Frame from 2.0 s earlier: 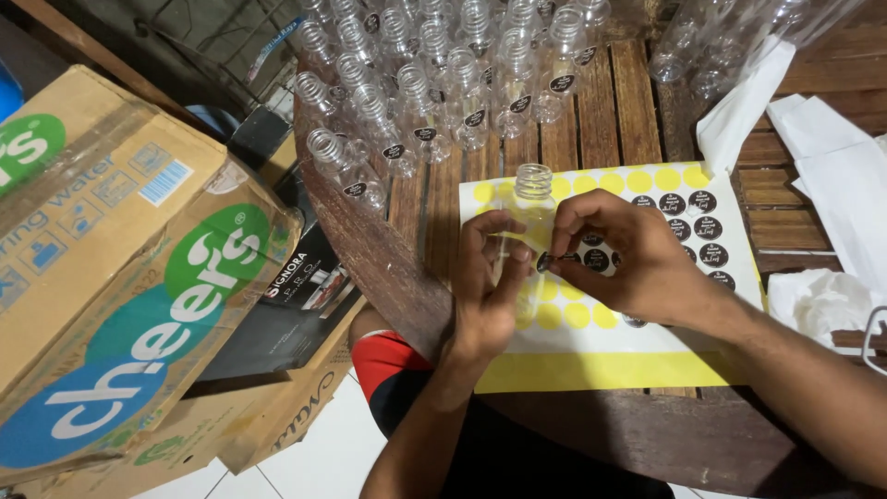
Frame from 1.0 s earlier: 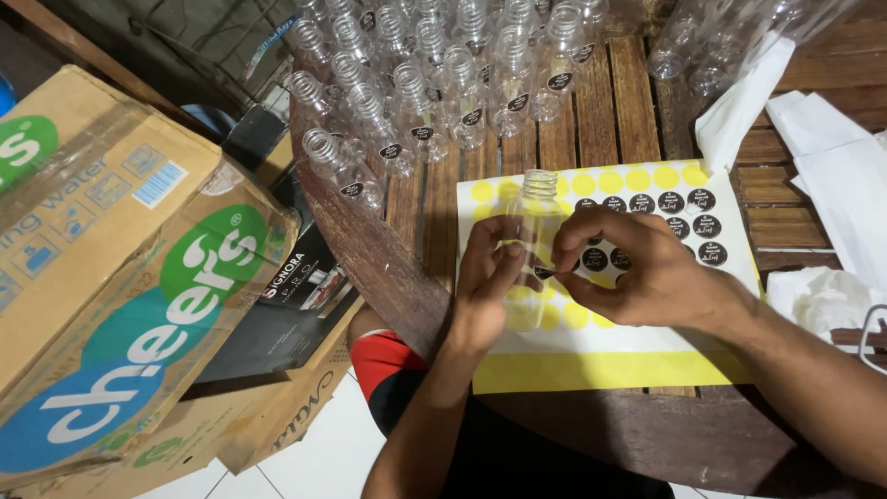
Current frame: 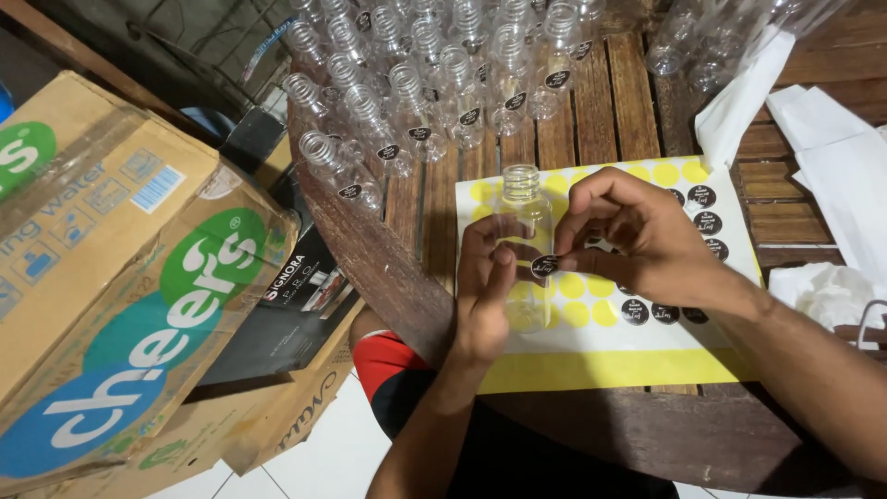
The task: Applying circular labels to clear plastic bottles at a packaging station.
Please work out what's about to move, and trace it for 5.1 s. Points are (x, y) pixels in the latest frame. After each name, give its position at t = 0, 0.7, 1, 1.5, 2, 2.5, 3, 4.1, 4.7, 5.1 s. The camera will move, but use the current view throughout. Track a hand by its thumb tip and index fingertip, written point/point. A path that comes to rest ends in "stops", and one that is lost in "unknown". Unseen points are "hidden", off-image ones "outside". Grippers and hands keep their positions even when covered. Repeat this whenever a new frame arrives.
clear plastic bottle: (525, 249) (528, 250) (527, 249) (529, 251) (537, 253) (535, 254) (538, 257) (508, 220) (524, 182) (536, 173)
round black sticker: (545, 266) (549, 266) (545, 265) (544, 263) (551, 266) (550, 264) (539, 275) (518, 235) (531, 198) (539, 187)
left hand: (504, 254)/(511, 219) (507, 254)/(513, 218) (509, 255)/(515, 219) (550, 270)/(516, 222) (561, 275)/(529, 231) (552, 269)/(531, 235) (533, 274)/(544, 229) (531, 258)/(487, 193) (377, 210)/(297, 183) (390, 209)/(352, 190)
right hand: (562, 267)/(565, 225) (567, 262)/(569, 223) (560, 264)/(568, 221) (559, 268)/(571, 224) (567, 268)/(575, 223) (564, 257)/(580, 222) (555, 267)/(572, 238) (527, 294)/(509, 206) (532, 258)/(528, 187) (537, 242)/(541, 179)

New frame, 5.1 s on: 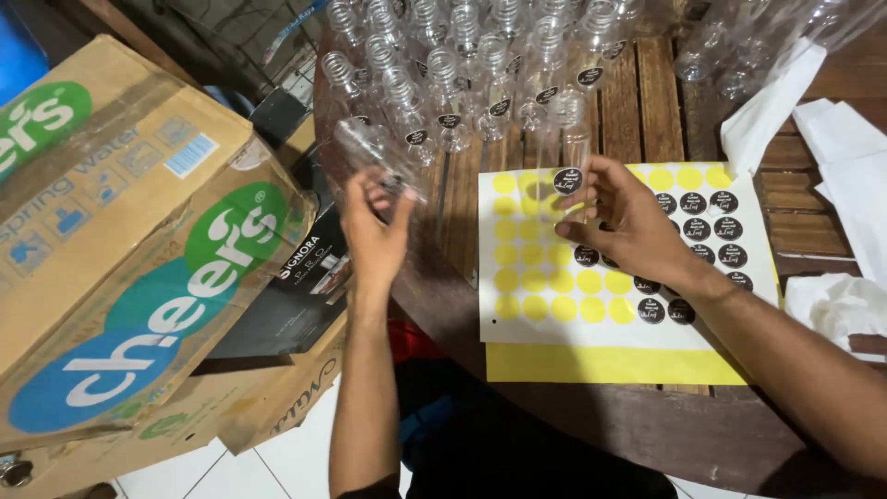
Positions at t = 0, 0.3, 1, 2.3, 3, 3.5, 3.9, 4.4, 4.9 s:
clear plastic bottle: (565, 166) (568, 148) (539, 152) (544, 163) stops
round black sticker: (567, 180) (566, 164) (537, 171) (548, 183) (544, 185) (547, 187) (548, 186) stops
clear plastic bottle: (381, 162) (437, 163) (435, 154) stops
clear plastic bottle: (356, 94) (356, 94) (356, 94) (474, 173) stops
left hand: (414, 194)/(378, 173) (464, 201)/(426, 169) (387, 135)/(305, 103) (490, 222)/(454, 146) (482, 221)/(453, 144) (480, 226)/(456, 146) (482, 227)/(457, 147) (485, 220)/(458, 144) (487, 218)/(458, 146)
right hand: (561, 234)/(569, 173) (548, 202)/(580, 146) (522, 199)/(548, 144) (540, 240)/(547, 155) (536, 240)/(546, 156) (538, 239)/(545, 157) stops

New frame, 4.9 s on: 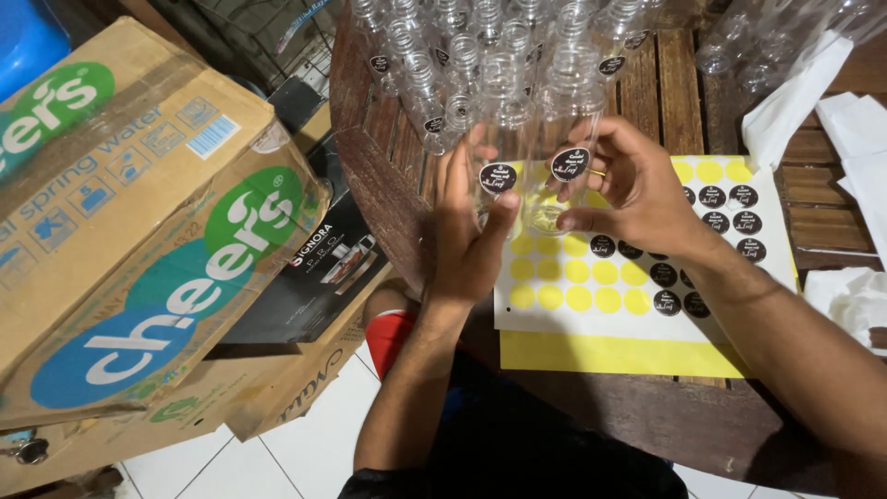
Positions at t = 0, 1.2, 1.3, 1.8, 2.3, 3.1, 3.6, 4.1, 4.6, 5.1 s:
round black sticker: (570, 164) (565, 159) (570, 159) (569, 160) (576, 163) (582, 167) (572, 175) stops
clear plastic bottle: (499, 148) (494, 154) (499, 155) (508, 161) (518, 165) (519, 168) (499, 161) (495, 160) (503, 162) (507, 162)
left hand: (512, 197)/(480, 127) (550, 217)/(480, 129) (555, 215)/(481, 131) (557, 208)/(479, 134) (562, 210)/(486, 142) (567, 218)/(486, 146) (558, 221)/(486, 141) (551, 222)/(486, 139) (562, 221)/(488, 139) (565, 221)/(488, 137)
right hand: (560, 220)/(570, 138) (580, 176)/(593, 123) (571, 176)/(593, 125) (571, 178)/(590, 152) (573, 174)/(606, 153) (594, 165)/(611, 148) (602, 173)/(595, 178) (605, 178)/(623, 156) stops

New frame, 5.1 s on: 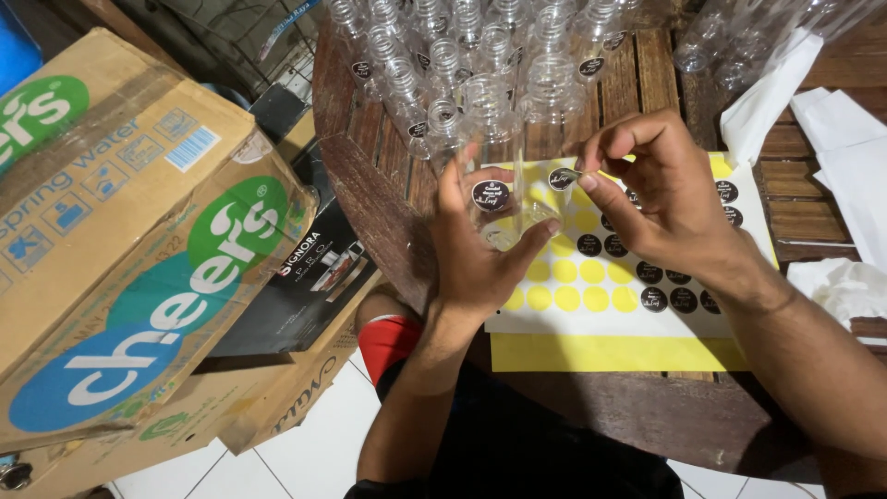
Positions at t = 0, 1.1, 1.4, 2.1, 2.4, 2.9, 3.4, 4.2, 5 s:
clear plastic bottle: (549, 152) (552, 154) (557, 154) (565, 153) (571, 153) (556, 146) (554, 145) (554, 152) (562, 141)
clear plastic bottle: (492, 166) (495, 168) (499, 168) (508, 170) (511, 170) (500, 161) (490, 157) (488, 159) (446, 168)
left hand: (551, 223)/(473, 142) (556, 227)/(471, 147) (559, 226)/(478, 145) (566, 227)/(484, 144) (571, 231)/(489, 147) (562, 214)/(483, 142) (482, 200)/(469, 134) (479, 200)/(471, 137) (443, 215)/(440, 144)
right hand: (586, 182)/(612, 160) (584, 179)/(611, 158) (586, 177)/(611, 160) (568, 197)/(616, 141) (578, 175)/(612, 129) (557, 218)/(550, 149) (561, 209)/(544, 142) (552, 221)/(545, 145) (558, 217)/(556, 139)

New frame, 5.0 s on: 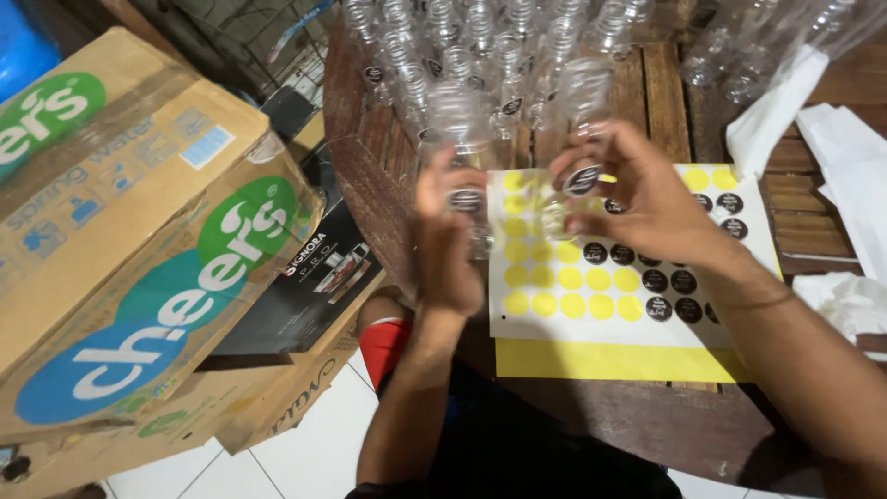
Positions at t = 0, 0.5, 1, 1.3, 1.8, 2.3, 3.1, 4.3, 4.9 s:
clear plastic bottle: (572, 150) (611, 119) (608, 121) (603, 122) (570, 149) (575, 169) (596, 171) (604, 179) outside
round black sticker: (582, 180) (622, 146) (618, 149) (611, 148) (576, 180) (579, 191) (592, 192) (607, 210) outside
clear plastic bottle: (463, 173) (343, 110) (343, 100) stops
left hand: (456, 219)/(452, 150) (349, 132)/(322, 103) (346, 124)/(330, 98) (349, 134)/(315, 97) (567, 190)/(545, 140) (582, 206)/(555, 151) (602, 209)/(576, 155) (611, 222)/(590, 156) (482, 248)/(468, 225)
right hand: (566, 224)/(566, 148) (598, 193)/(606, 117) (596, 191)/(602, 120) (592, 190)/(600, 125) (564, 223)/(568, 140) (596, 175)/(585, 146) (595, 183)/(609, 125) (640, 156)/(627, 119) unknown

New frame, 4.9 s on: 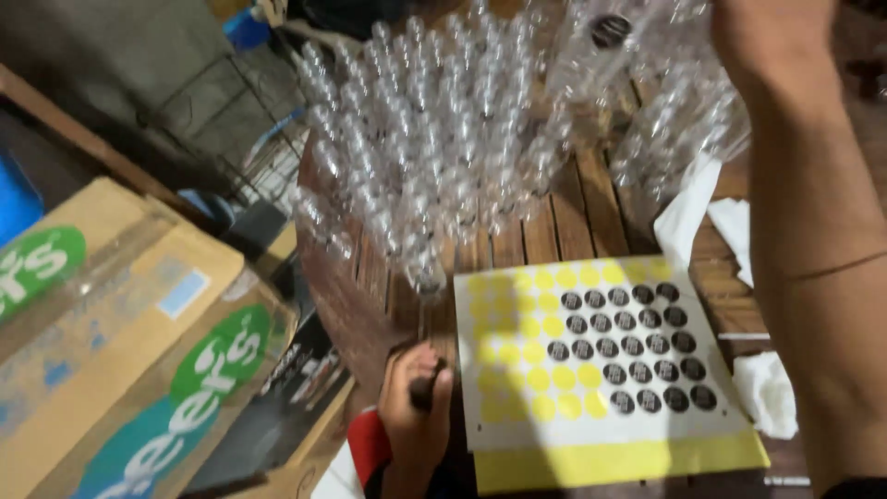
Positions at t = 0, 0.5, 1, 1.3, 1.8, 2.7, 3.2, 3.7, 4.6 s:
clear plastic bottle: (544, 115) outside (525, 24) (529, 28) hidden hidden hidden hidden hidden
round black sticker: (544, 129) (542, 5) hidden hidden hidden hidden hidden hidden hidden
clear plastic bottle: (423, 268) (423, 268) (423, 268) (423, 268) (423, 268) (406, 285) (341, 266) (333, 266) (340, 271)
clear plastic bottle: hidden hidden hidden hidden (629, 110) (553, 285) (558, 342) (577, 326) (608, 319)
left hand: (444, 370)/(429, 345) (427, 367)/(424, 355) (425, 371)/(417, 359) (427, 363)/(420, 354) (422, 362)/(417, 349) (427, 318)/(382, 301) (365, 291)/(329, 283) (366, 293)/(321, 284) (340, 299)/(332, 323)

